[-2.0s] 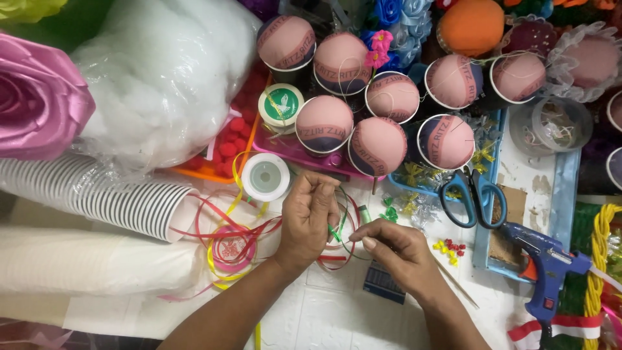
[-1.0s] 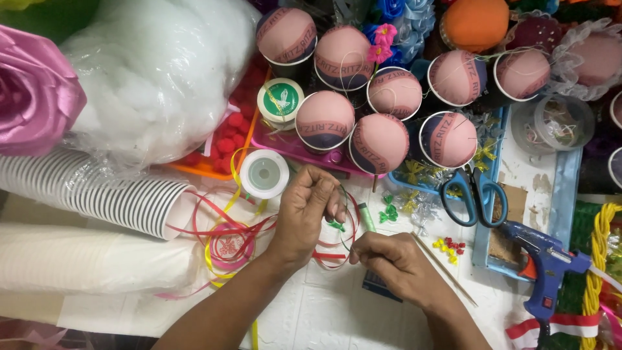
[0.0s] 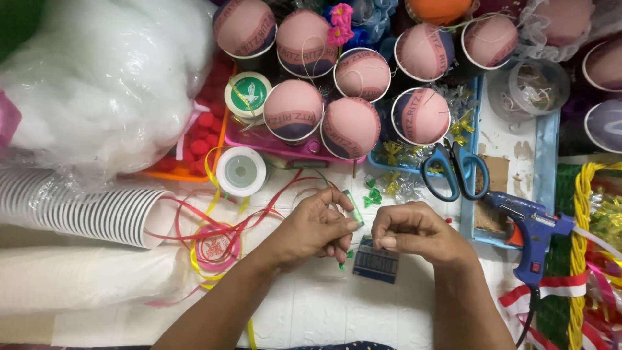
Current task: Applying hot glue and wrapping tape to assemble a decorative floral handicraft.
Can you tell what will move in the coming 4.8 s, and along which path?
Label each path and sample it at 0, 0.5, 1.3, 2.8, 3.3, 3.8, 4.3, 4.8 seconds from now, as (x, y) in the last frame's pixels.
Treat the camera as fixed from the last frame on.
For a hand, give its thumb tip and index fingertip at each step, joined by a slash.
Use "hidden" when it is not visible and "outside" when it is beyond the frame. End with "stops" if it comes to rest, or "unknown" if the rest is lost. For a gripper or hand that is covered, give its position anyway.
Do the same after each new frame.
small green ribbon bow with thread: (345, 260) (346, 285) (341, 264) (357, 216) (364, 212) (350, 219) stops
left hand: (355, 227)/(356, 212) (363, 251)/(373, 251) (348, 226)/(356, 224) (344, 206)/(345, 183) (343, 203)/(341, 182) (341, 199)/(340, 183) (343, 202)/(338, 181) (351, 207)/(347, 196)
right hand: (380, 240)/(374, 246) (367, 214)/(362, 216) (359, 228)/(349, 218) (346, 224)/(346, 207) (357, 213)/(359, 211) (352, 218)/(354, 216) (373, 213)/(361, 202) (372, 206)/(366, 215)

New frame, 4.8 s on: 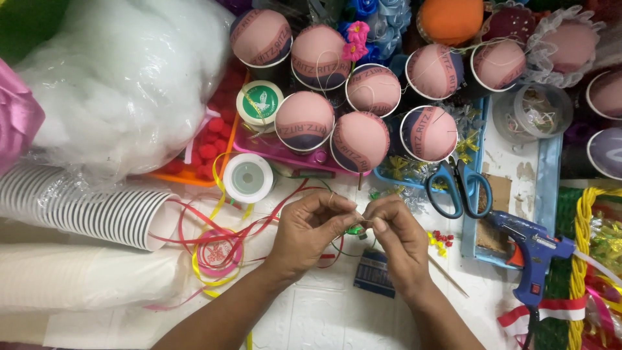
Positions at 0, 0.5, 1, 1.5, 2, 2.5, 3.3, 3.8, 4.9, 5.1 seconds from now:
small green ribbon bow with thread: (356, 230) (365, 231) (367, 220) (370, 221) (372, 218) (397, 221) (371, 236) (376, 255) (355, 217) (351, 212)
left hand: (356, 220)/(352, 209) (359, 224)/(359, 220) (350, 214)/(351, 211) (337, 201)/(336, 197) (333, 197)/(343, 196) (316, 184)/(309, 178) (369, 241)/(367, 236) (365, 246)/(366, 258) (343, 216)/(349, 227) (342, 214)/(350, 226)
right hand: (377, 220)/(371, 228) (407, 224)/(402, 228) (404, 211)/(402, 215) (399, 210)/(398, 213) (403, 209)/(402, 214) (431, 210)/(428, 214) (398, 233)/(393, 244) (391, 233)/(385, 249) (377, 221)/(372, 228) (380, 220)/(376, 226)

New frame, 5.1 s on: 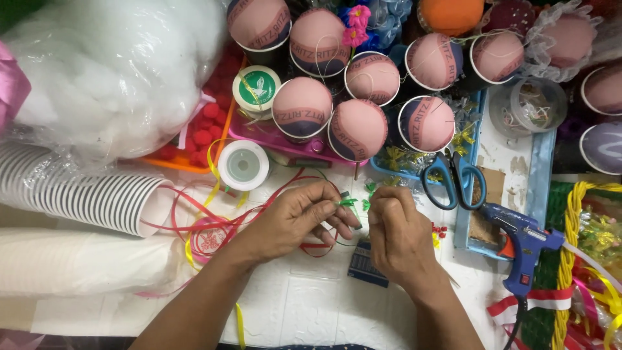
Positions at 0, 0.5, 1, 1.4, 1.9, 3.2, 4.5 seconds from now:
small green ribbon bow with thread: (347, 202) (344, 196) (365, 247) (346, 201) (362, 247) (352, 208) (360, 210)
left hand: (338, 204)/(345, 216) (331, 198)/(334, 208) (351, 250)/(349, 250) (337, 205)/(334, 208) (350, 242)/(353, 242) (342, 210)/(349, 215) (349, 216)/(350, 213)
right hand: (376, 210)/(371, 216) (369, 224)/(368, 232) (370, 226)/(371, 237) (357, 228)/(357, 238) (365, 224)/(365, 234) (353, 218)/(347, 215) (364, 219)/(358, 227)

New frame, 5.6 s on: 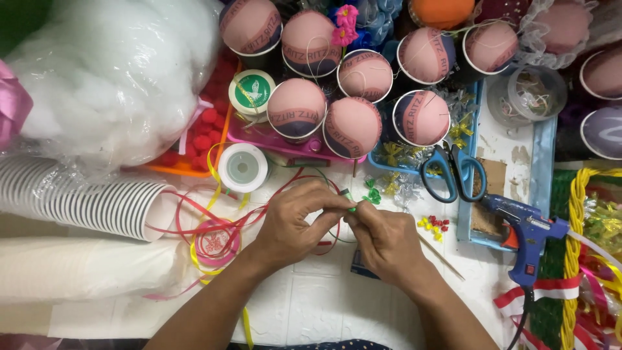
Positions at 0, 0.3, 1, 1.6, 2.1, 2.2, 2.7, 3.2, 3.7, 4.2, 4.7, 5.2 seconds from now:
small green ribbon bow with thread: (352, 209) (348, 223) (365, 197) hidden hidden hidden hidden hidden hidden hidden hidden hidden
left hand: (347, 210)/(354, 203) (348, 220)/(359, 218) (351, 226)/(361, 198) (353, 242)/(360, 233) (360, 233)/(362, 226) (361, 235)/(363, 230) (361, 240)/(365, 240) (362, 251)/(363, 242) (348, 244)/(350, 239) (344, 252)/(346, 248) (343, 255)/(346, 252) (351, 241)/(354, 237)
right hand: (353, 218)/(358, 225) (361, 213)/(360, 219) (369, 206)/(365, 216) (373, 201)/(368, 214) (385, 217)/(378, 217) (373, 229)/(365, 223) (372, 234)/(369, 235) (380, 239)/(378, 236) (367, 245)/(365, 211) (348, 254)/(338, 230) (343, 246)/(344, 246) (356, 225)/(354, 230)

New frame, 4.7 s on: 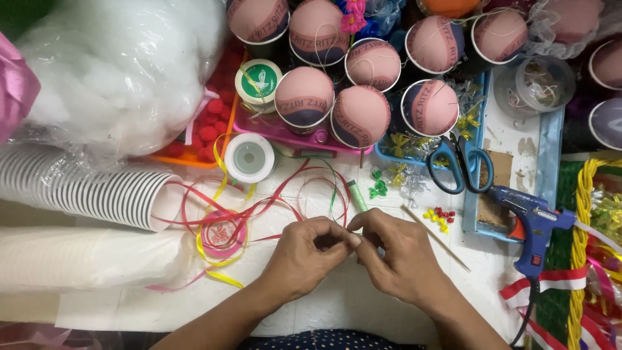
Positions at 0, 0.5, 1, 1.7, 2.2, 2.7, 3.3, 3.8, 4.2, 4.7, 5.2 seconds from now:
small green ribbon bow with thread: hidden hidden (375, 197) hidden hidden hidden hidden (381, 198) (373, 183) hidden hidden
left hand: (351, 247)/(354, 243) (360, 232)/(362, 229) (379, 174)/(388, 181) (416, 152)/(408, 137) (410, 151)/(424, 143) (410, 173)/(421, 157) (404, 164)/(417, 157) (399, 173)/(410, 178) (387, 153)/(396, 157) (394, 151)/(401, 148) (391, 146)/(387, 137)
right hand: (352, 237)/(353, 237) (365, 215)/(363, 221) (376, 172)/(370, 177) (422, 128)/(408, 137) (418, 125)/(406, 134) (417, 135)/(400, 146) (440, 151)/(422, 134) (419, 146)/(408, 125) (421, 158)/(409, 142) (419, 149)/(420, 161) (411, 151)/(414, 155)

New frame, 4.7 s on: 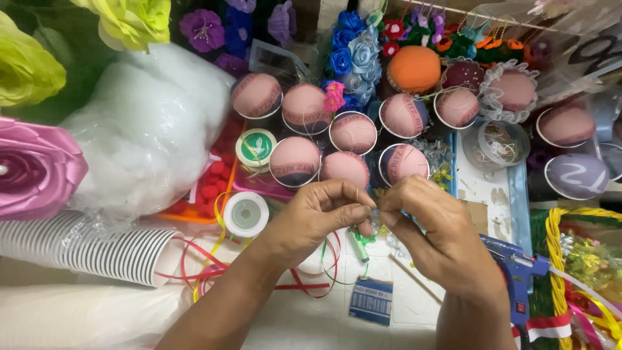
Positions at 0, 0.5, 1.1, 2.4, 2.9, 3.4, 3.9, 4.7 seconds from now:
left hand: (367, 212)/(374, 209) (366, 207)/(363, 199) (358, 194)/(351, 186) (357, 197)/(347, 194) (358, 196)/(349, 195) stops
right hand: (386, 212)/(388, 221) (379, 214)/(382, 216) (364, 203)/(363, 209) (383, 204)/(377, 209) (362, 199)/(366, 203) (372, 201)/(373, 208) (370, 205)/(368, 203) (368, 199)/(373, 208)

